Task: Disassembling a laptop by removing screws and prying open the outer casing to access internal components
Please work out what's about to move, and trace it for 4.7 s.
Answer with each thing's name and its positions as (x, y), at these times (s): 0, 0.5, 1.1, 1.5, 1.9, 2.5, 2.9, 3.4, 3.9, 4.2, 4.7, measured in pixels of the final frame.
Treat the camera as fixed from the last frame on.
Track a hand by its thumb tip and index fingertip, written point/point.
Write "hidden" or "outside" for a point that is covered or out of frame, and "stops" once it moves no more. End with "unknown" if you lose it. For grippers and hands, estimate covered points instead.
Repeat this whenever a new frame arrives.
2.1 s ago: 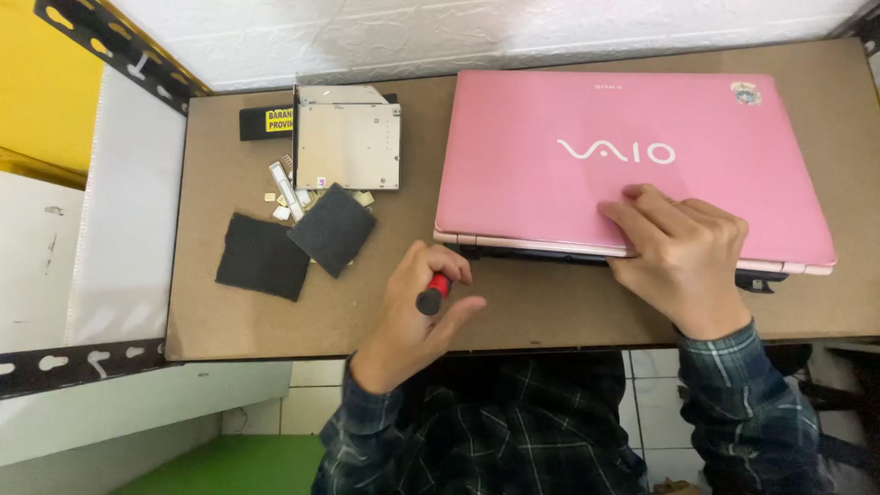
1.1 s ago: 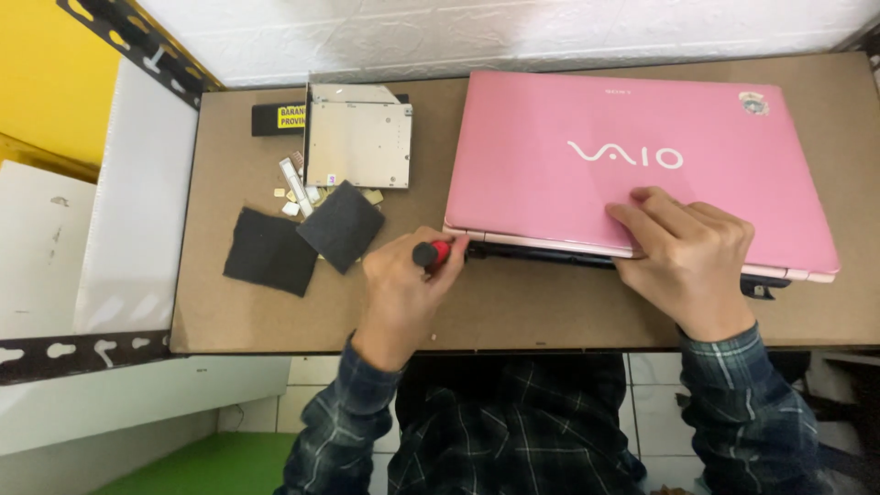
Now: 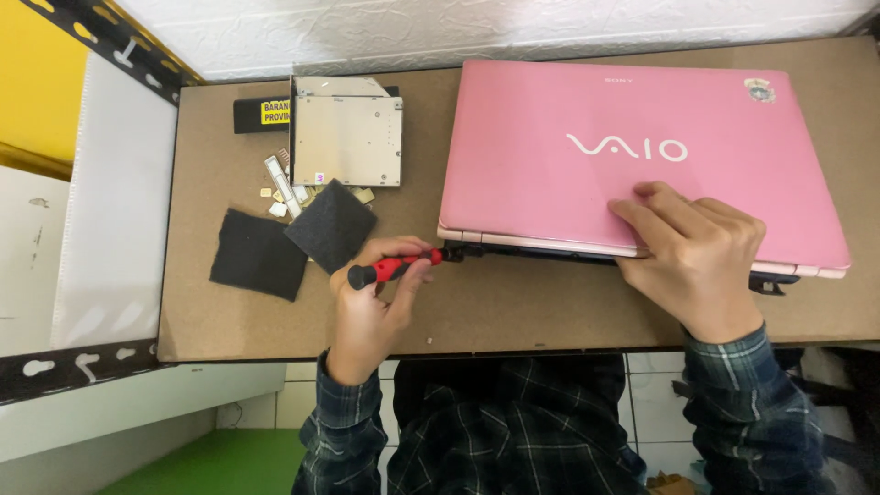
red and black screwdriver: (399, 265) (405, 267) (437, 269) (449, 284) (432, 264) (390, 281) (378, 249) (445, 211) (469, 284) (474, 300) (442, 331)
pink VAIO laptop: (635, 165) (635, 166) (631, 168) (634, 167) (631, 168) (633, 171) (622, 182) (631, 188) (694, 192) (685, 181) (673, 199)
black laptop bottom casing: (594, 258) (594, 259) (591, 261) (593, 262) (592, 262) (591, 267) (613, 274) (645, 284) (683, 296) (671, 281) (656, 306)
left hand: (427, 262)/(420, 253) (427, 261)/(424, 253) (463, 265)/(446, 270) (470, 276)/(468, 261) (463, 247)/(434, 279) (411, 262)/(414, 276) (408, 247)/(406, 244) (476, 220)/(440, 240) (495, 313)/(514, 276) (511, 338)/(522, 285) (456, 311)/(489, 301)
right hand: (657, 232)/(619, 207) (657, 240)/(617, 210) (652, 241)/(614, 214) (652, 237)/(615, 213) (652, 235)/(615, 215) (648, 238)/(615, 219) (627, 244)/(602, 243) (630, 277)/(608, 249) (765, 243)/(751, 263) (780, 215)/(739, 243) (766, 253)/(714, 269)

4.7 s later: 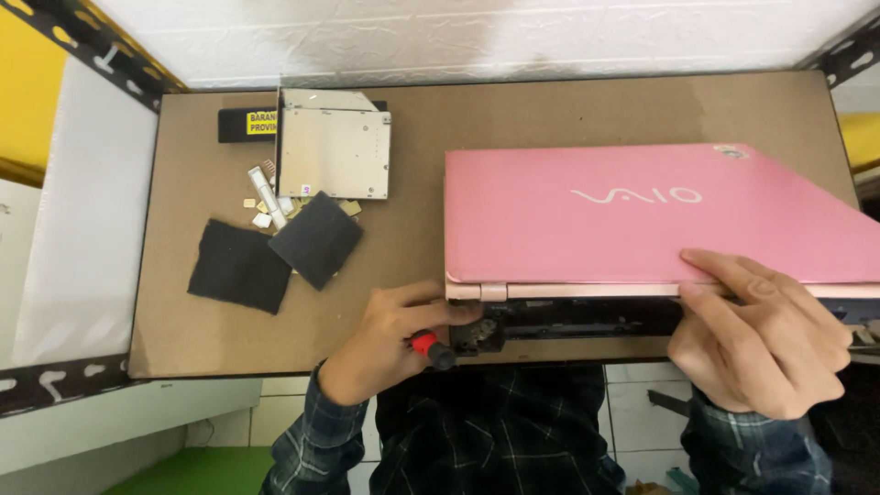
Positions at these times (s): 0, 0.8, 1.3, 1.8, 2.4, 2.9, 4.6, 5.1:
red and black screwdriver: (428, 345) (384, 354) (363, 320) (467, 260) (432, 232) (429, 228) (427, 215) (424, 201)
pink VAIO laptop: (646, 220) (646, 188) (689, 144) (726, 123) (686, 85) (640, 73) (645, 79) (658, 83)
black laptop bottom casing: (633, 320) (608, 276) (638, 242) (662, 228) (670, 240) (653, 211) (663, 255) (655, 274)
left hand: (441, 325)/(474, 315) (430, 300)/(464, 307) (466, 261)/(414, 208) (524, 202)/(498, 168) (503, 190)/(484, 142) (496, 186)/(473, 136) (494, 186)/(484, 127) (501, 180)/(489, 121)
right hand: (731, 272)/(684, 286) (754, 179)/(712, 146) (778, 143)/(718, 125) (716, 161)/(711, 153) (605, 320)/(615, 244) (655, 256)/(640, 254) (577, 325)/(618, 288) (632, 303)/(631, 313)

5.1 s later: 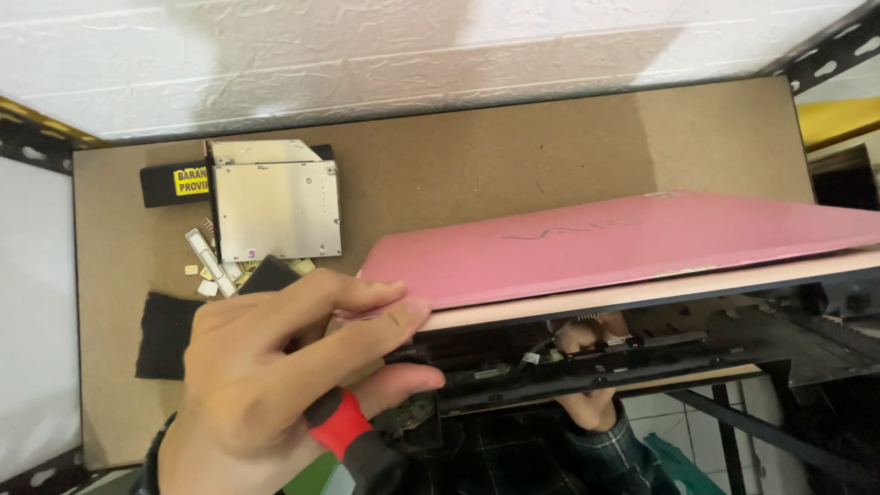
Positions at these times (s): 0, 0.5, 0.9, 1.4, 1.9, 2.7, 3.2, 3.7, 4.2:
red and black screwdriver: (342, 426) (329, 415) (340, 426) (342, 460) (296, 234) (347, 248) (333, 249) (334, 252) (333, 261)
pink VAIO laptop: (605, 258) (637, 253) (616, 259) (576, 272) (612, 175) (644, 214) (607, 239) (594, 247) (591, 246)
black laptop bottom casing: (619, 357) (627, 345) (619, 347) (618, 376) (591, 249) (617, 265) (600, 284) (607, 302) (601, 295)
left hand: (436, 362)/(415, 305) (421, 352)/(411, 304) (427, 359)/(408, 304) (436, 392)/(408, 338) (380, 218)/(400, 180) (428, 303)/(413, 189) (423, 298)/(342, 264) (425, 302)/(339, 273) (422, 307)/(384, 240)
right hand: (602, 340)/(601, 350) (542, 358)/(596, 294) (538, 360)/(588, 308) (495, 354)/(510, 308) (481, 331)/(547, 255) (536, 362)/(542, 267) (529, 379)/(542, 275) (567, 355)/(550, 320) (548, 356)/(541, 303)

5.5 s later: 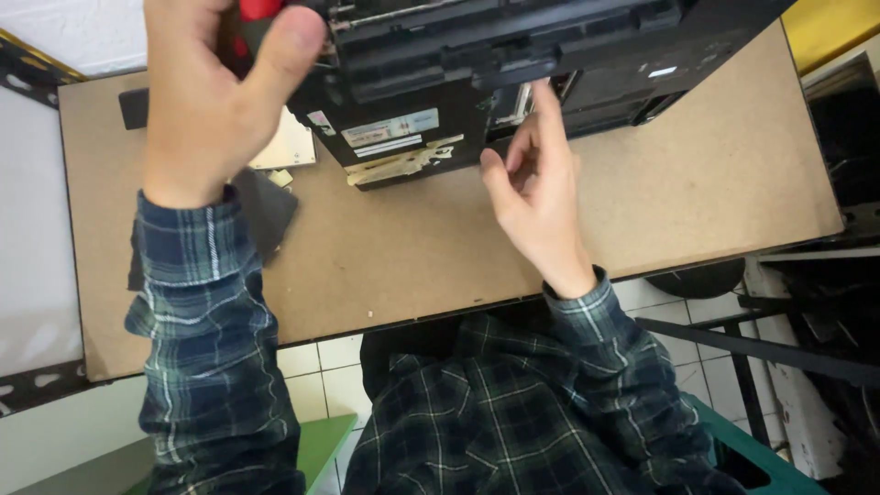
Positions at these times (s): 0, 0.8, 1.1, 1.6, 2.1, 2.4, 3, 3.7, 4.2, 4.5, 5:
red and black screwdriver: (256, 11) (310, 192) (300, 223) (466, 255) (308, 274) (281, 250) (246, 197) (257, 203) (255, 137) (276, 137) (269, 48)
pink VAIO laptop: (481, 7) (599, 113) (583, 95) (601, 78) (612, 130) (581, 134) (558, 105) (525, 113) (535, 73) (549, 71) (541, 61)
black laptop bottom casing: (536, 80) (595, 167) (586, 184) (684, 118) (630, 206) (603, 260) (587, 242) (573, 250) (566, 227) stops
left hand: (310, 24)/(277, 41) (347, 188)/(338, 116) (386, 216)/(349, 130) (481, 210)/(465, 154) (412, 254)/(376, 164) (393, 252)/(358, 157) (378, 199)/(338, 115) (355, 191)/(314, 117) (368, 129)/(322, 57) (368, 154)/(330, 58) (343, 66)/(326, 20)
right hand: (492, 150)/(532, 77) (543, 187)/(554, 199) (551, 240)/(590, 231) (630, 143)/(631, 171) (587, 251)/(628, 228) (574, 292)/(612, 260) (573, 275)/(606, 256) (579, 275)/(561, 214) (599, 264)/(542, 209) (602, 258)/(545, 220) (592, 241)/(563, 223)

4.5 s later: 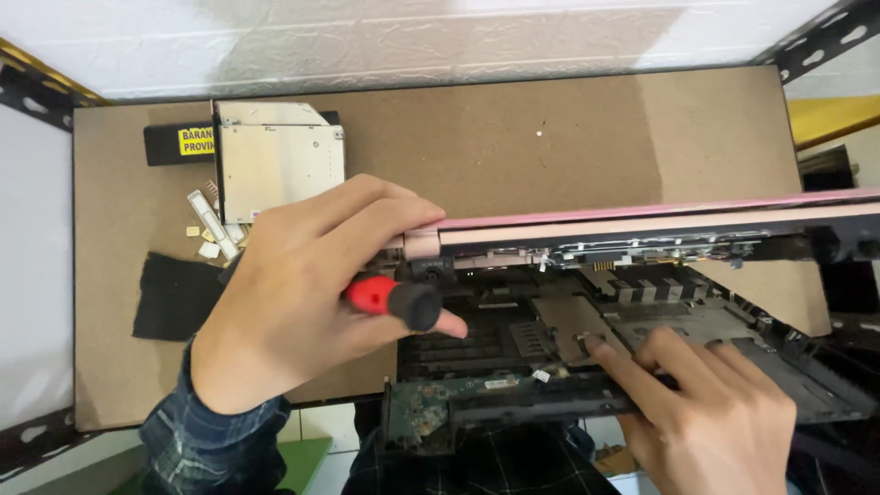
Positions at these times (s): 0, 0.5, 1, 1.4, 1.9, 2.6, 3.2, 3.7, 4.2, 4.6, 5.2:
red and black screwdriver: (378, 296) (374, 196) (365, 142) (364, 48) (354, 26) (352, 92) (397, 95) (418, 106) (316, 234) (283, 309) (131, 292)
pink VAIO laptop: (633, 231) (626, 221) (629, 212) (610, 176) (559, 160) (521, 196) (527, 209) (527, 200) (542, 262) stops
black laptop bottom casing: (612, 352) (614, 341) (612, 381) (615, 387) (638, 393) (680, 376) (679, 356) (647, 334) (626, 279) (520, 238) (415, 228)
left hand: (470, 322)/(440, 220) (440, 213)/(439, 181) (458, 177)/(416, 171) (443, 101)/(419, 68) (408, 85)/(394, 76) (392, 133)/(352, 131) (417, 139)/(377, 126) (428, 148)/(388, 125) (388, 222)/(396, 219) (347, 302)/(351, 283) (210, 292)/(167, 309)
right hand: (645, 384)/(595, 341) (639, 368)/(612, 347) (644, 450)/(600, 420) (636, 441)/(607, 427) (655, 483)/(654, 464) (695, 450)/(701, 462) (686, 442)/(695, 440) (690, 416)/(679, 395) (650, 382)/(659, 338) (547, 325)/(541, 317) (708, 278)/(647, 207)

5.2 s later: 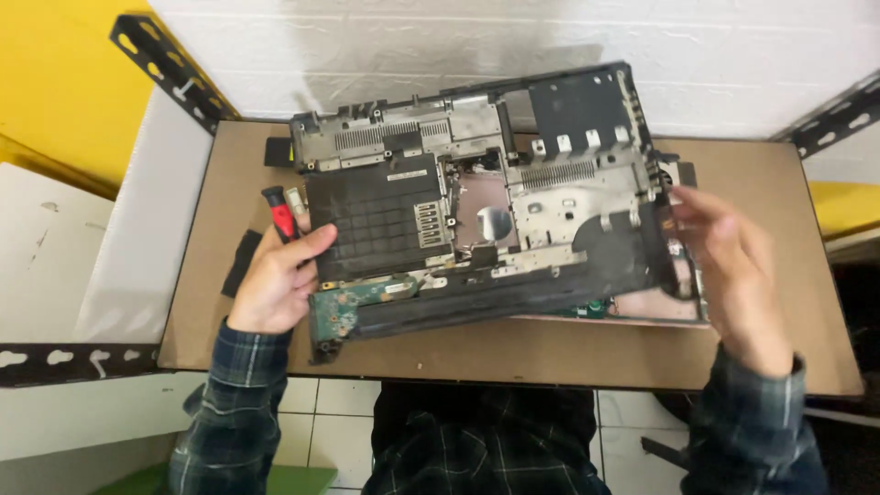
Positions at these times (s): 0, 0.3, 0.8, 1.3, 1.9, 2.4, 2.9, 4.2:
red and black screwdriver: (283, 220) (177, 200) (146, 181) (129, 191) (156, 170) (392, 377) (296, 316) (485, 258)
pink VAIO laptop: (564, 241) (564, 241) (571, 238) (591, 256) stops
black laptop bottom casing: (481, 213) (393, 217) (351, 175) (321, 205) (305, 201) (302, 210) stops
left hand: (332, 232)/(302, 238) (231, 210)/(219, 204) (199, 185)/(195, 197) (179, 202)/(154, 212) (178, 189)/(142, 191) (398, 387)/(378, 376) (312, 325)/(302, 321) (505, 268)/(508, 250)
right hand: (712, 225)/(670, 195) (680, 230)/(670, 199) (681, 252)/(691, 262) (711, 281)/(711, 280) (712, 278)/(714, 277) (715, 283)/(715, 286) (714, 283)/(714, 279) (720, 278)/(718, 267)

